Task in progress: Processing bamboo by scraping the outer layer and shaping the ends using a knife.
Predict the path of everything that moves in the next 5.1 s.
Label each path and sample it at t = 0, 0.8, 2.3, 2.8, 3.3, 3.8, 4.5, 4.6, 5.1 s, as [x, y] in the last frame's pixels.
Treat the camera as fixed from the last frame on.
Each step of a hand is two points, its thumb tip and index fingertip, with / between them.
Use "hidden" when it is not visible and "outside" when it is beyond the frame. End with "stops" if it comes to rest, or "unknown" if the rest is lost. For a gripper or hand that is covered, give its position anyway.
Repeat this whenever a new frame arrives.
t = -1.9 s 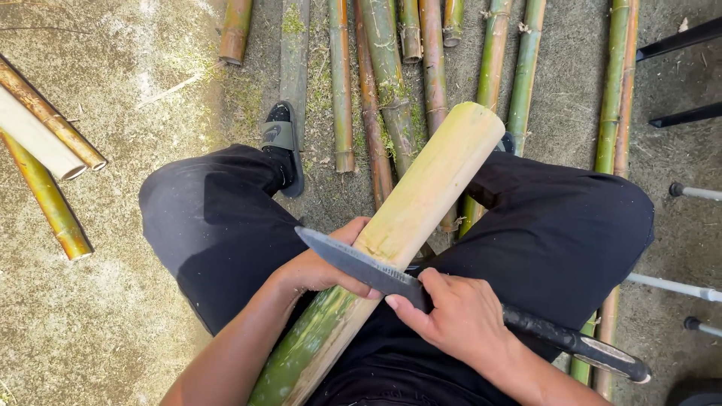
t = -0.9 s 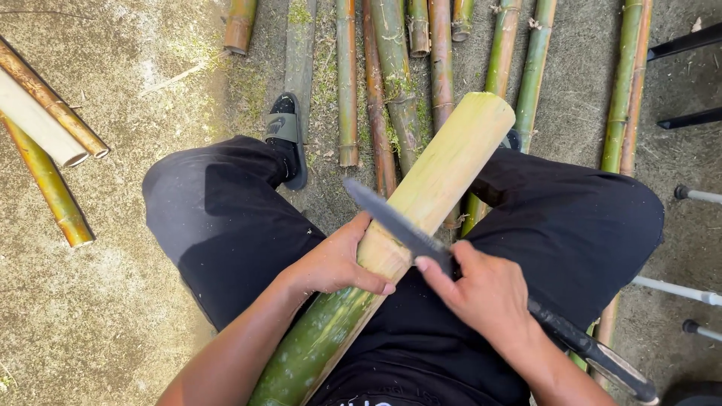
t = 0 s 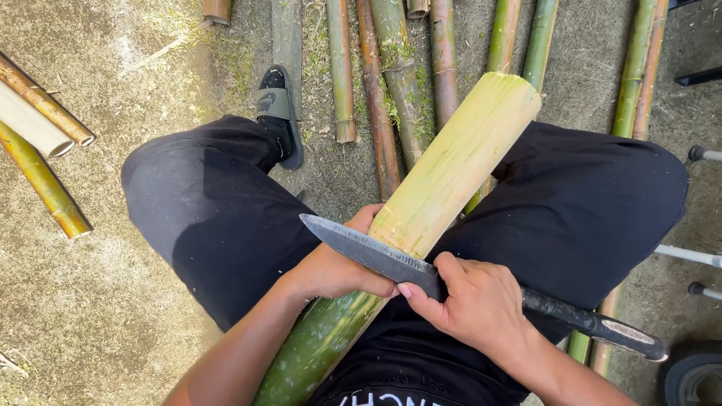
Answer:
large knife with long black handle: [472, 289] [471, 292] [471, 291] [468, 291] [464, 285] [487, 264] [472, 290] [471, 290] [464, 289]
left hand: [397, 292]/[394, 209] [394, 294]/[395, 212] [400, 294]/[386, 204] [413, 300]/[388, 204] [411, 295]/[389, 204] [406, 297]/[394, 217] [394, 290]/[388, 202] [396, 292]/[391, 203] [404, 300]/[394, 205]
right hand: [403, 288]/[450, 286] [403, 294]/[451, 292] [405, 295]/[454, 291] [403, 297]/[454, 293] [398, 290]/[450, 288] [429, 249]/[462, 251] [405, 294]/[455, 292] [406, 294]/[457, 292] [398, 294]/[451, 291]

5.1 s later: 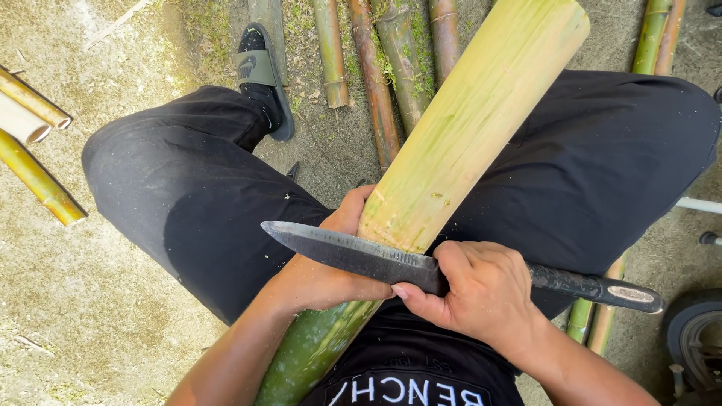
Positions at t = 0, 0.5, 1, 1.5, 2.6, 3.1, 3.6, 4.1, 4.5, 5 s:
thick partly scraped bamboo tube: [398, 228] [386, 239] [384, 222] [392, 228] [381, 225] [387, 229] [375, 248] [384, 225] stops
large knife with long black handle: [468, 276] [480, 251] [474, 280] [471, 279] [473, 281] [469, 279] [482, 266] [473, 278] stops
left hand: [401, 293]/[387, 187] [389, 290]/[390, 200] [380, 279]/[380, 186] [388, 288]/[387, 190] [379, 282]/[380, 190] [385, 288]/[385, 195] [380, 281]/[389, 196] stops
right hand: [396, 284]/[453, 279] [415, 246]/[459, 243] [405, 284]/[455, 278] [399, 287]/[457, 280] [403, 284]/[451, 276] [401, 288]/[457, 278] [416, 267]/[459, 258] [403, 287]/[448, 271] stops

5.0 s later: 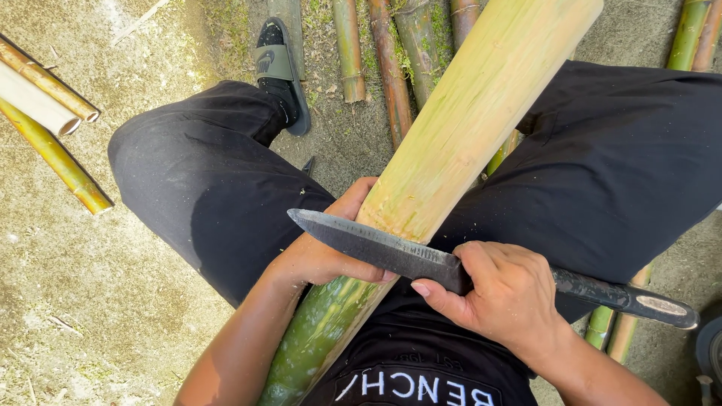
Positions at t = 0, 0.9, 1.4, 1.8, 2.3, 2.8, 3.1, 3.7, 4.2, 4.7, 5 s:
thick partly scraped bamboo tube: [396, 221] [399, 221] [405, 223] [407, 217] [400, 226] [390, 248] [397, 220] [397, 222] [405, 216] [405, 221] [412, 222]
large knife with long black handle: [490, 277] [491, 276] [489, 276] [492, 273] [488, 278] [499, 261] [489, 278] [486, 278] [491, 272] stops
left hand: [392, 277]/[397, 187] [391, 276]/[399, 187] [398, 281]/[406, 194] [394, 278]/[402, 194] [391, 286]/[405, 190] [395, 285]/[404, 195] [395, 280]/[387, 180] [401, 280]/[383, 184] [403, 278]/[393, 189] [407, 283]/[390, 189] [411, 290]/[397, 196]
right hand: [416, 283]/[462, 265] [417, 282]/[464, 269] [417, 282]/[472, 274] [423, 277]/[470, 268] [418, 286]/[474, 278] [430, 263]/[479, 259] [416, 284]/[468, 276] [414, 282]/[470, 277] [424, 276]/[474, 272] stops

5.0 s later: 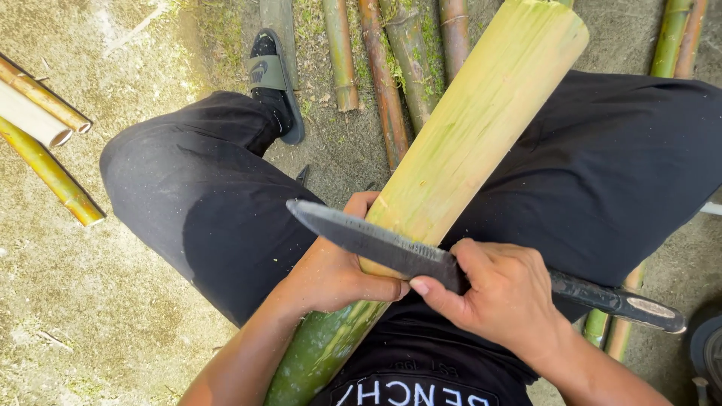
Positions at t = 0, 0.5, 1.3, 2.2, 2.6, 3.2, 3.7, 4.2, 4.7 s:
thick partly scraped bamboo tube: [404, 224] [401, 224] [386, 236] [321, 215] [329, 236] [355, 258] [363, 271] [359, 278] [337, 279]
large knife with long black handle: [485, 276] [484, 274] [586, 157] [672, 186] [699, 205] [672, 198] [650, 186] [541, 235] [568, 203]
left hand: [404, 292]/[389, 199] [400, 289]/[386, 195] [389, 285]/[383, 194] [277, 160]/[347, 165] [307, 251]/[338, 167] [383, 287]/[335, 158] [378, 304]/[361, 183] [370, 278]/[363, 195] [338, 251]/[346, 204]
right hand: [415, 280]/[466, 276] [415, 283]/[466, 274] [566, 156]/[562, 193] [669, 151]/[625, 149] [698, 162]/[643, 162] [717, 149]/[618, 175] [681, 128]/[628, 204] [492, 208]/[521, 232] [548, 174]/[546, 211]

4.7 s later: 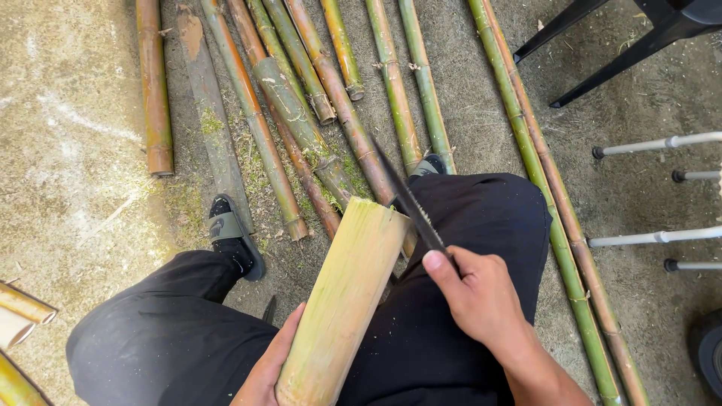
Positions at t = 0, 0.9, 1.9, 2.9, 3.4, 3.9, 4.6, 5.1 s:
thick partly scraped bamboo tube: [308, 383] [280, 384] [301, 377] [311, 385] outside [300, 383] [308, 370] [307, 359]
large knife with long black handle: [453, 268] [454, 249] [445, 229] [443, 225] [437, 213] [417, 235] [425, 224] [421, 226]
left hand: [304, 354]/[307, 310] [249, 397]/[295, 313] [262, 395]/[327, 331] [304, 396]/[330, 318] [238, 403]/[298, 333] [305, 382]/[309, 313] [323, 377]/[315, 309] [330, 358]/[300, 300]
right hand: [429, 252]/[446, 277] [426, 230]/[456, 264] [409, 232]/[402, 231] [410, 193]/[422, 205] [406, 175]/[403, 193] [376, 192]/[386, 218] [388, 191]/[398, 203] [383, 176]/[375, 198]

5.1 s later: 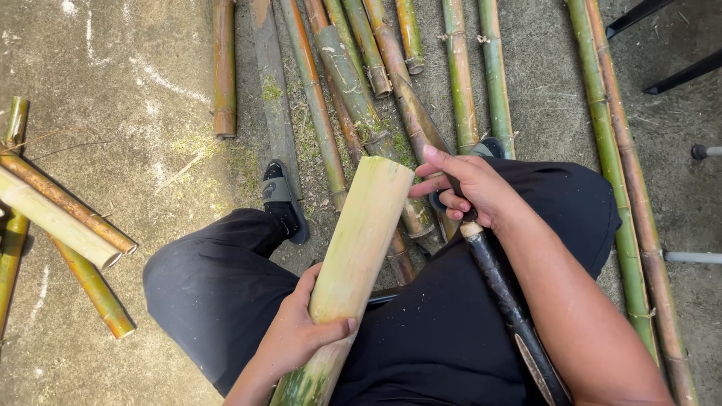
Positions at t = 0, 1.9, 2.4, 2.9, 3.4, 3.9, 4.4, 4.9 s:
thick partly scraped bamboo tube: [333, 320] hidden [378, 294] [344, 307] [341, 275] [355, 266] [353, 271] [347, 271]
large knife with long black handle: [465, 210] hidden [467, 213] [501, 207] [407, 296] [426, 285] [427, 298] [423, 308]

